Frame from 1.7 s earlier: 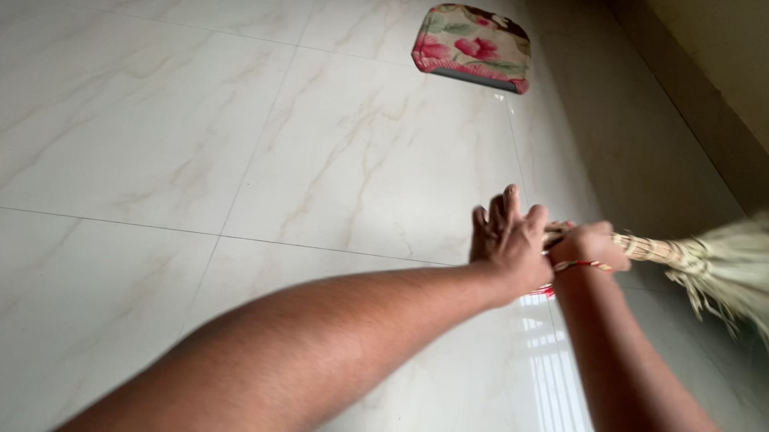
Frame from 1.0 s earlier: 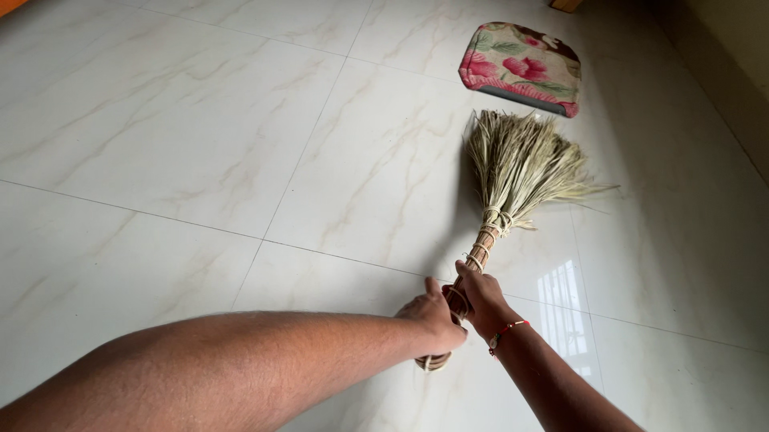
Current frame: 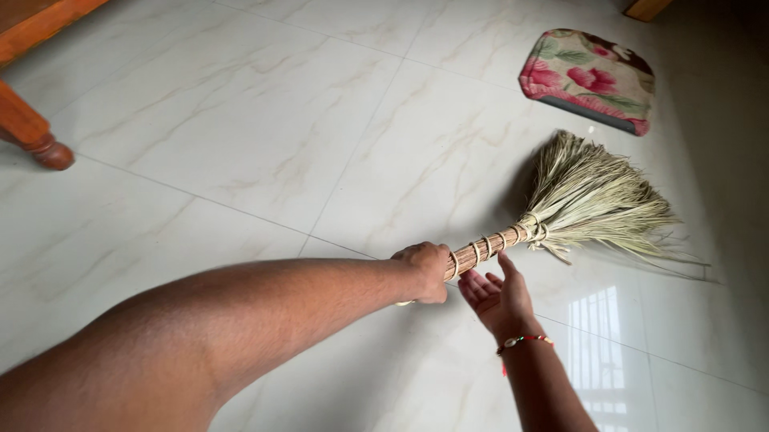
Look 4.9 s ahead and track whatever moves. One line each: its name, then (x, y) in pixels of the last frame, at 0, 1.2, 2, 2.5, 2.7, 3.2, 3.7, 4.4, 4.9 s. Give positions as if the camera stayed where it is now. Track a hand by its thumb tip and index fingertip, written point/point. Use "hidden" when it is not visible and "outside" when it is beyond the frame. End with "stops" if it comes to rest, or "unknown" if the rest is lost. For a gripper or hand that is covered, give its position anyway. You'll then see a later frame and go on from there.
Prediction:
straw hand broom: (529, 229) (528, 249) (638, 348) (563, 288) (591, 299) (660, 410) (652, 296) outside outside
left hand: (430, 291)/(433, 262) (430, 339)/(430, 310) (519, 420)/(526, 382) (443, 342)/(454, 308) (481, 371)/(486, 342) (501, 393)/(529, 372) (578, 377)/(555, 369) outside outside
right hand: (501, 253)/(487, 272) (465, 273)/(463, 285) (562, 357)/(550, 365) (501, 284)/(488, 295) (536, 312)/(520, 324) (592, 390)/(572, 384) (603, 299)/(588, 318) outside outside

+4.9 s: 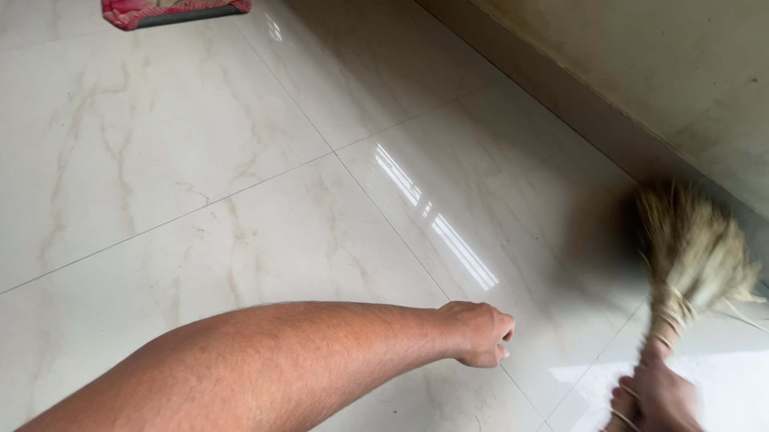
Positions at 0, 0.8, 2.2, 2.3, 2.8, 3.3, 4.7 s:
straw hand broom: (673, 307) (538, 249) (666, 316) (673, 325) (653, 321) (644, 295) (578, 334)
left hand: (497, 356)/(500, 339) (505, 354)/(492, 337) (616, 404)/(590, 386) (615, 391)/(585, 376) (650, 388)/(630, 360) (595, 364)/(594, 343) (595, 418)/(574, 417)
right hand: (635, 332)/(610, 355) (539, 302)/(540, 333) (627, 344)/(637, 366) (644, 375)/(650, 387) (642, 371)/(645, 384) (586, 356)/(593, 363) (583, 421)/outside

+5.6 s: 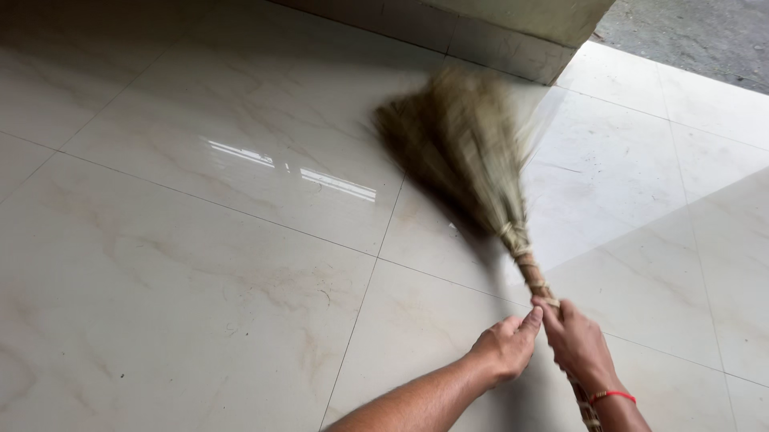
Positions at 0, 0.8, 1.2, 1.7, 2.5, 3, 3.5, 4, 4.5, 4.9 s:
straw hand broom: (514, 238) (660, 251) (624, 271) (605, 205) (594, 273) (630, 205) (711, 187) (722, 272) (715, 198) (720, 274)
left hand: (540, 308)/(529, 333) (569, 346)/(534, 357) (515, 301)/(485, 316) (532, 249)/(516, 272) (553, 386)/(546, 366) (585, 286)/(592, 265) (649, 290)/(615, 293) (620, 300)/(593, 307) (639, 282)/(606, 294) (630, 319)/(594, 323)
right hand: (542, 307)/(542, 315) (618, 289)/(587, 311) (570, 275)/(548, 288) (558, 215)/(552, 219) (636, 338)/(650, 371) (628, 251)/(638, 282) (684, 228)/(672, 250) (630, 280)/(632, 288) (632, 234)/(644, 240) (638, 286)/(637, 300)

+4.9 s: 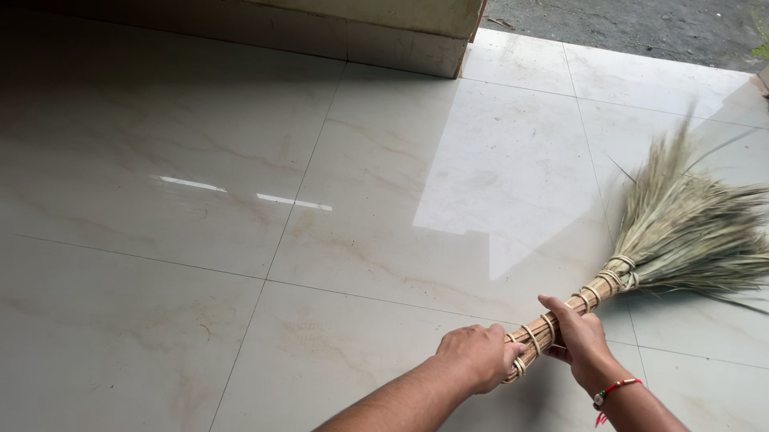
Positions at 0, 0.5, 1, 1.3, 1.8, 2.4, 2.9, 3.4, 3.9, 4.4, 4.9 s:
straw hand broom: (619, 274) (626, 281) (572, 249) (613, 241) (640, 317) (594, 234) (532, 215) (535, 236) (590, 221) (551, 262) (617, 272)
left hand: (523, 348)/(494, 355) (518, 347)/(490, 358) (478, 336)/(460, 358) (525, 343)/(498, 351) (510, 363)/(488, 375) (499, 292)/(481, 319) (497, 379)/(491, 367) (476, 328)/(474, 314) (460, 319)/(474, 316) (476, 331)/(488, 331) (462, 340)/(484, 336)
right hand: (546, 298)/(551, 313) (556, 293)/(560, 302) (509, 276)/(515, 281) (553, 277)/(569, 278) (569, 322)/(568, 331) (538, 254)/(544, 263) (503, 274)/(522, 278) (554, 277)/(575, 281) (595, 251)/(603, 283) (572, 308)/(588, 331) (630, 313)/(643, 343)

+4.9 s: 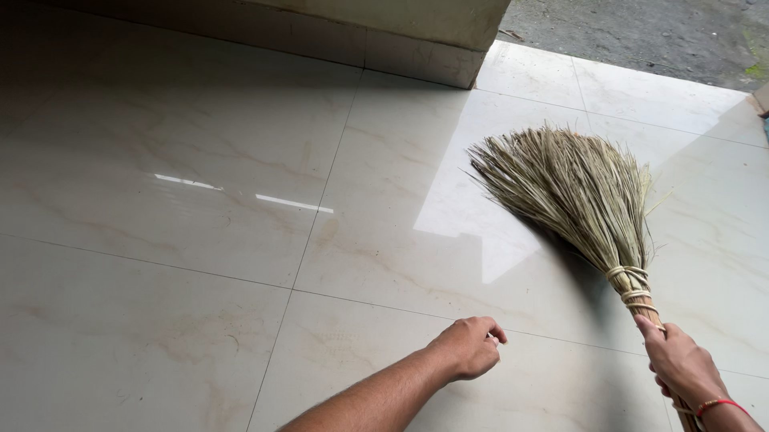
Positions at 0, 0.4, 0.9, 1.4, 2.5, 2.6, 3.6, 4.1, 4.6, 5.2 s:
straw hand broom: (628, 281) (625, 276) (582, 273) (644, 282) (611, 276) (623, 279) (668, 332) (669, 336) (652, 310) (592, 225)
left hand: (480, 349)/(500, 345) (517, 344)/(522, 339) (551, 353)/(531, 380) (575, 392)/(564, 390) (580, 361)/(560, 371) (590, 364)/(568, 373) outside/(553, 412) outside/(558, 420) (562, 411)/(540, 387) (566, 377)/(532, 334)
right hand: (641, 322)/(652, 352) (627, 318)/(595, 336) (575, 295)/(552, 313) (639, 315)/(596, 320) (560, 306)/(563, 309) (571, 308)/(573, 311) (608, 345)/(607, 349) (606, 362)/(608, 382) (568, 340)/(573, 349) (541, 281)/(545, 282)

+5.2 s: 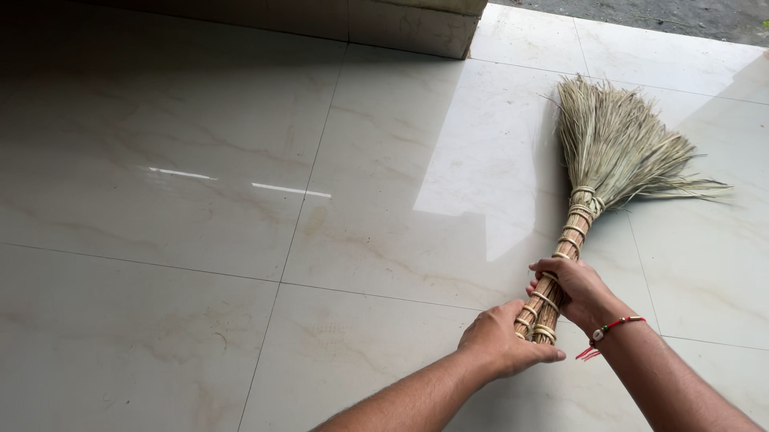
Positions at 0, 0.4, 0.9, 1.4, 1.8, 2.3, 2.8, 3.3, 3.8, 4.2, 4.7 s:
straw hand broom: (585, 204) (703, 248) (636, 259) (589, 220) (671, 285) (637, 227) (583, 203) (549, 223) (462, 175) (430, 135) (627, 217)
left hand: (560, 362)/(526, 320) (596, 400)/(567, 347) (566, 404)/(540, 343) (577, 402)/(549, 355) (582, 401)/(573, 348) (568, 366)/(552, 309) (562, 357)/(536, 305) (487, 356)/(471, 311) (420, 309)/(418, 292) (403, 284)/(394, 262) (528, 342)/(517, 311)
right hand: (535, 264)/(540, 266) (608, 294)/(617, 299) (566, 305)/(569, 307) (543, 285)/(558, 282) (591, 309)/(596, 313) (570, 275)/(577, 277) (541, 260)/(551, 260) (500, 268)/(508, 269) (427, 237)/(434, 238) (398, 203)/(408, 206) (556, 265)/(570, 272)

